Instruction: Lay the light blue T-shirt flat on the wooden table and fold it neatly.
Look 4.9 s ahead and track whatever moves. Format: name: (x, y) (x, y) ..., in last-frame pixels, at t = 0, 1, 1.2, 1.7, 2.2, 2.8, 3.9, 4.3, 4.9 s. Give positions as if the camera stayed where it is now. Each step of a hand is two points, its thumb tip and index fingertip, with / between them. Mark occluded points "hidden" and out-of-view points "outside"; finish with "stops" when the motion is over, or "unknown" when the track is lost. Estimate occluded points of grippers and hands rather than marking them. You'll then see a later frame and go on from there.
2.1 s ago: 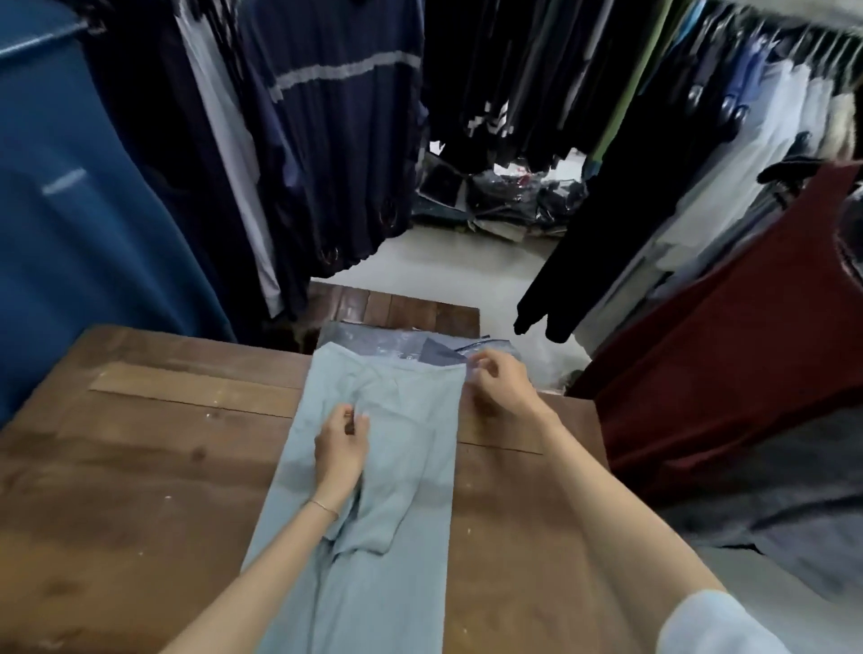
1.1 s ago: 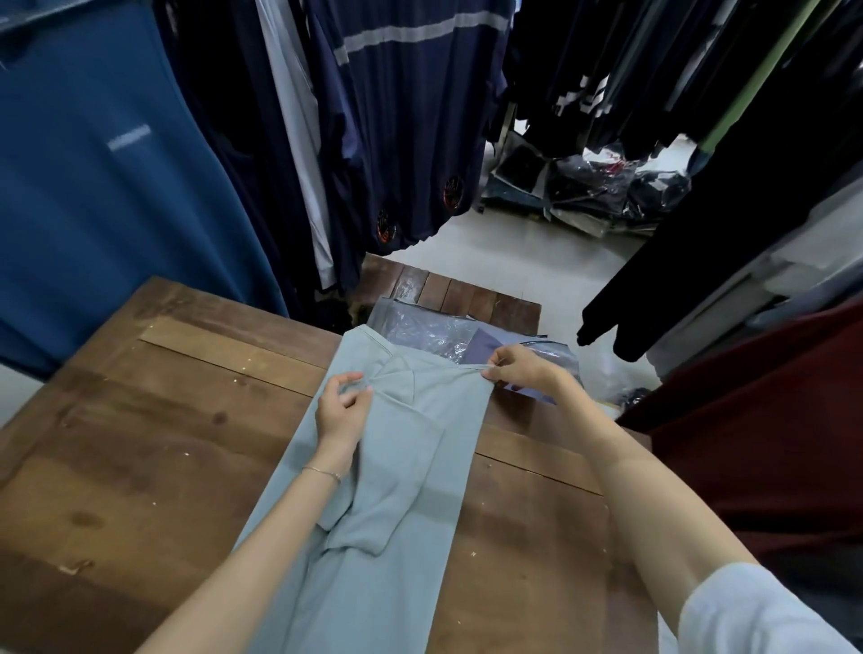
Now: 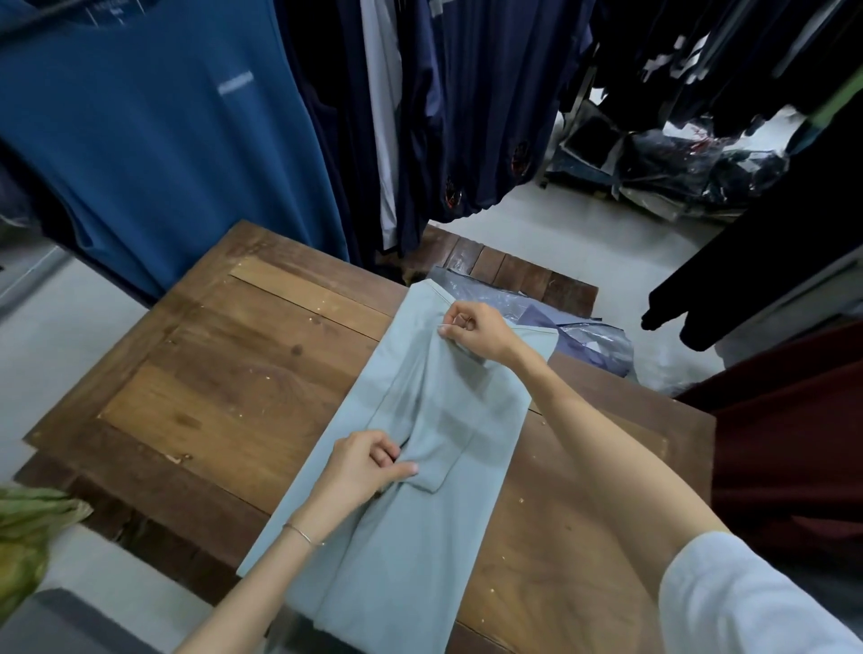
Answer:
light blue T-shirt: (411, 456) (411, 451) (420, 455) (424, 459) (429, 447) (433, 425) (425, 447) (423, 447) (422, 453)
left hand: (420, 468)/(397, 462) (435, 426)/(439, 415) (425, 426)/(442, 394) (449, 359)/(448, 321) (424, 302)/(403, 280) (435, 270)/(440, 277) (442, 395)/(419, 392) (423, 398)/(419, 410) (388, 373)/(379, 386)
right hand: (441, 330)/(449, 332) (466, 317)/(457, 318) (482, 367)/(482, 351) (483, 363)/(501, 353) (483, 368)/(506, 350) (539, 333)/(539, 337) (476, 337)/(488, 315) (526, 331)/(521, 327) (436, 357)/(451, 358)

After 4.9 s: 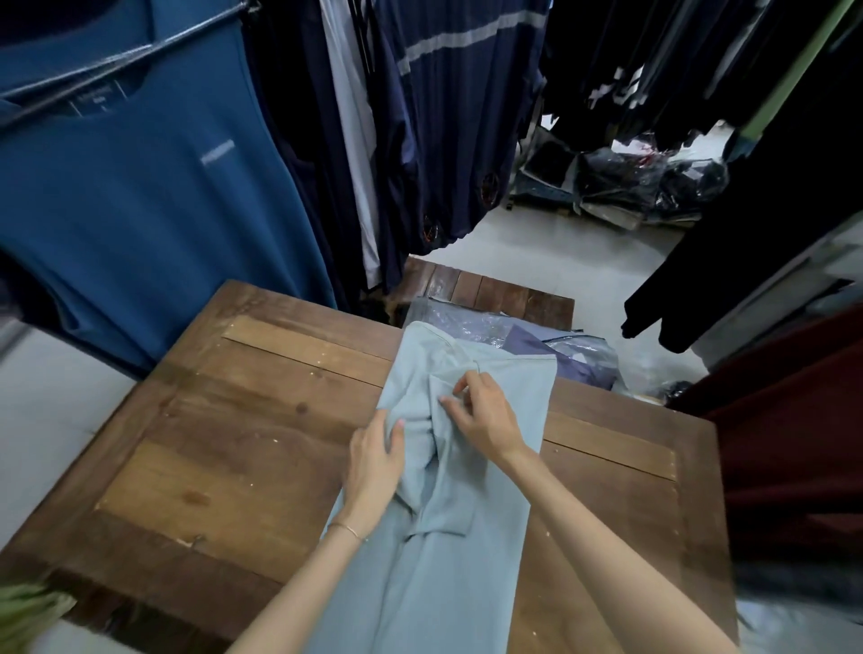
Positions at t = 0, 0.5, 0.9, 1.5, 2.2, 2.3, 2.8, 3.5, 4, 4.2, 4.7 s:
light blue T-shirt: (442, 499) (407, 493) (414, 487) (434, 485) (444, 476) (443, 473) (453, 463) (445, 463) (426, 501) (434, 509) (419, 535)
left hand: (399, 421)/(391, 435) (245, 414)/(251, 424) (297, 387)/(317, 388) (369, 399)/(384, 392) (447, 435)/(452, 448) (483, 462)/(471, 478) (405, 430)/(394, 436) (391, 416)/(384, 415) (342, 497)/(337, 493) (347, 601)/(338, 615) (359, 653)/outside
right hand: (443, 397)/(458, 396) (454, 396)/(461, 396) (396, 343)/(402, 368) (404, 349)/(423, 361) (457, 340)/(469, 328) (481, 362)/(488, 357) (429, 322)/(443, 333) (430, 335)/(445, 319) (408, 403)/(400, 404) (390, 503)/(395, 504) (443, 531)/(433, 527)

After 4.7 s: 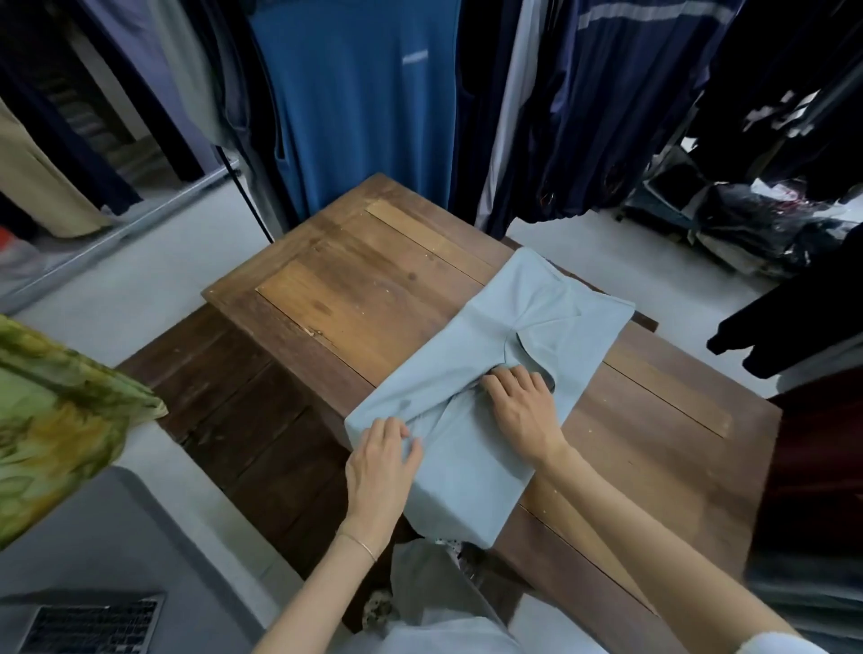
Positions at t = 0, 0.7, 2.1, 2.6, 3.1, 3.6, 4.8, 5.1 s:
light blue T-shirt: (485, 380) (486, 390) (484, 397) (483, 398) (487, 400) (487, 406) (486, 402) (493, 398)
left hand: (416, 441)/(405, 446) (399, 443)/(410, 447) (412, 510)/(402, 509) (400, 487)/(392, 502) (430, 518)/(418, 541) (377, 444)/(360, 437) (349, 458)/(350, 449) (374, 414)/(378, 409)
right hand: (504, 387)/(494, 386) (524, 393)/(513, 387) (539, 407)/(551, 394) (531, 391)/(518, 391) (551, 409)/(541, 402) (473, 431)/(482, 454) (422, 535)/(416, 545) (458, 454)/(449, 474)

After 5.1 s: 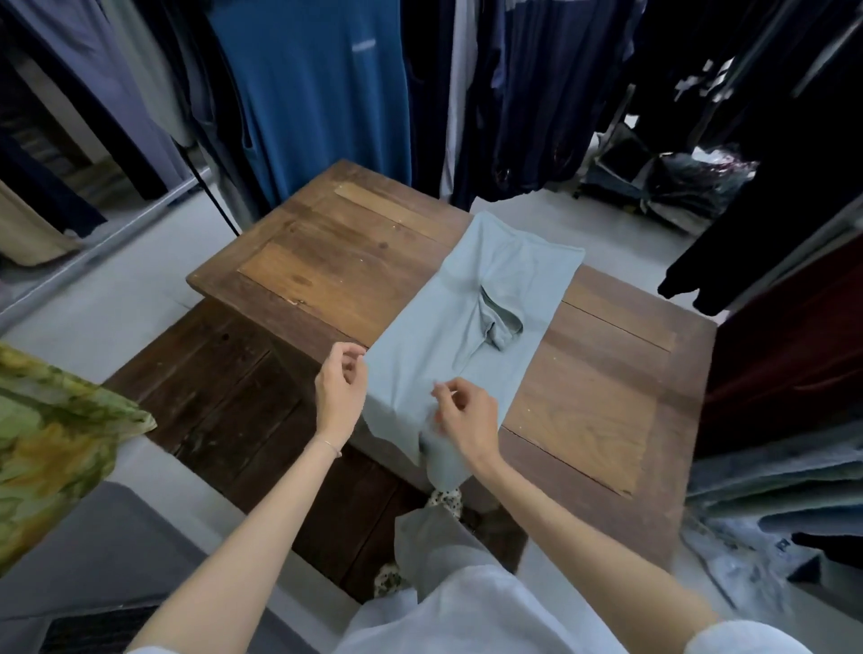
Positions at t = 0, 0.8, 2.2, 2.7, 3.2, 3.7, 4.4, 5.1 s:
light blue T-shirt: (465, 330) (479, 315) (479, 307) (476, 318) (471, 324) (457, 330) (441, 344) (452, 348)
left hand: (361, 358)/(364, 354) (487, 282)/(494, 285) (535, 233)/(546, 231) (478, 266)/(477, 251) (494, 302)/(502, 277) (386, 386)/(403, 363) (337, 389)/(341, 385) (365, 416)/(369, 403)
right hand: (439, 381)/(433, 400) (551, 307)/(539, 309) (487, 315)/(487, 328) (489, 322)/(504, 316) (499, 326)/(510, 324) (449, 440)/(452, 432) (409, 422)/(410, 430) (448, 457)/(464, 459)

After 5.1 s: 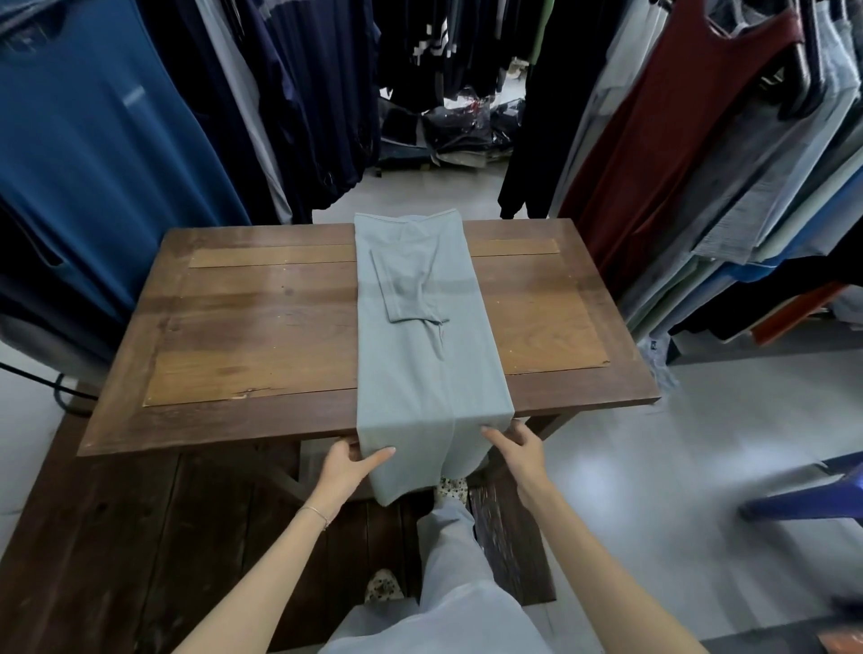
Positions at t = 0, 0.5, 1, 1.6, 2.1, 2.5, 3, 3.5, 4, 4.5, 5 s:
light blue T-shirt: (425, 344) (430, 368) (434, 390) (435, 392) (421, 329) (420, 329) (421, 332) (421, 333) (424, 335) (425, 339) (425, 346)
left hand: (393, 450)/(383, 439) (412, 507)/(408, 481) (419, 588)/(412, 555) (394, 542)/(416, 545) (326, 318)/(357, 335) (356, 441)/(354, 439) (363, 450)/(362, 441) (363, 443)/(364, 437) (365, 449)/(368, 454) (363, 462)/(361, 468) (362, 472)/(367, 474)
right hand: (481, 430)/(491, 423) (478, 500)/(478, 490) (486, 576)/(480, 541) (507, 544)/(507, 562) (522, 314)/(498, 338) (508, 418)/(513, 416) (497, 414)/(495, 424) (503, 418)/(495, 425) (506, 428)/(500, 435) (507, 436)/(511, 442) (507, 448)/(501, 454)

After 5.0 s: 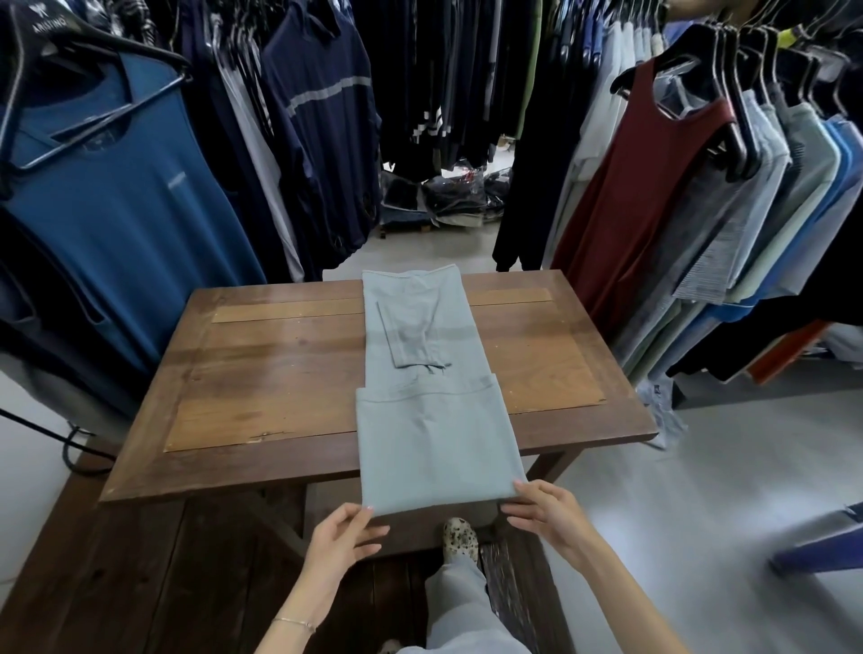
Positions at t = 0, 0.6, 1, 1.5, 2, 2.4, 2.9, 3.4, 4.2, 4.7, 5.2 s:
light blue T-shirt: (429, 387) (430, 391) (432, 394) (435, 395) (438, 392) (439, 388) (431, 382) (426, 384) (424, 361) stops
left hand: (371, 512)/(376, 515) (378, 508)/(376, 515) (377, 517)/(369, 526) (445, 495)/(435, 483) (451, 489)/(443, 478) (467, 520)/(466, 464) (389, 495)/(413, 438) (357, 480)/(399, 455) (366, 365)/(365, 374) (368, 380)/(365, 401) (362, 380)/(360, 407)
right hand: (511, 485)/(507, 493) (510, 488)/(512, 497) (513, 503)/(528, 506) (522, 497)/(532, 498) (465, 521)/(453, 449) (470, 468)/(449, 431) (528, 544)/(494, 487) (520, 474)/(490, 470) (479, 356)/(478, 376) (486, 366)/(488, 386) (480, 372)/(484, 394)

